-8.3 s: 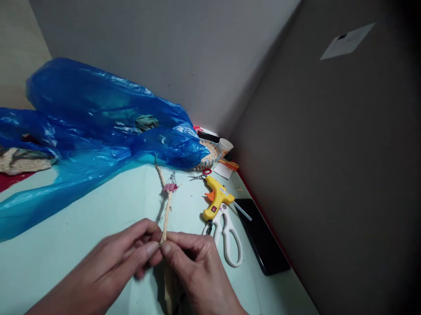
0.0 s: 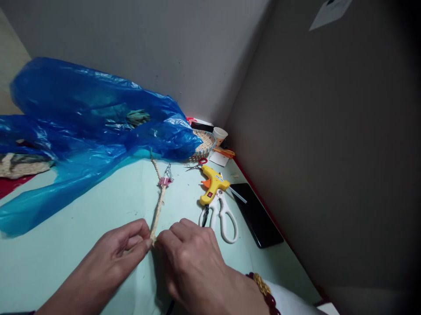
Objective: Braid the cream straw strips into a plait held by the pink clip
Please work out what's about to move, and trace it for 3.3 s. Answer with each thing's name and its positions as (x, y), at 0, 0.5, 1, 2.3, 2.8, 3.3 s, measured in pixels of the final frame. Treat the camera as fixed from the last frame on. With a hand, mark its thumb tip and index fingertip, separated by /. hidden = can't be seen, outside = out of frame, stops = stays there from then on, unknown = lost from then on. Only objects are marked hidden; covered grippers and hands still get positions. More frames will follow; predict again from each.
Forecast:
left hand: (164, 239)/(140, 256) (164, 245)/(142, 262) (162, 247)/(150, 257) unknown

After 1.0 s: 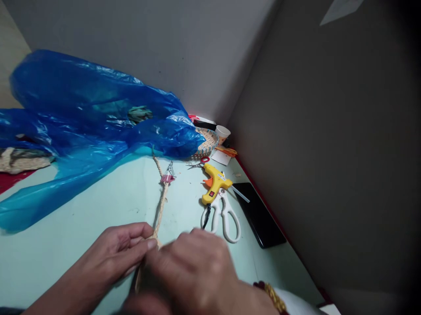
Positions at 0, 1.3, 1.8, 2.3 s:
right hand: (142, 268)/(147, 265) (156, 241)/(162, 247) (154, 239)/(154, 254) (150, 238)/(152, 246)

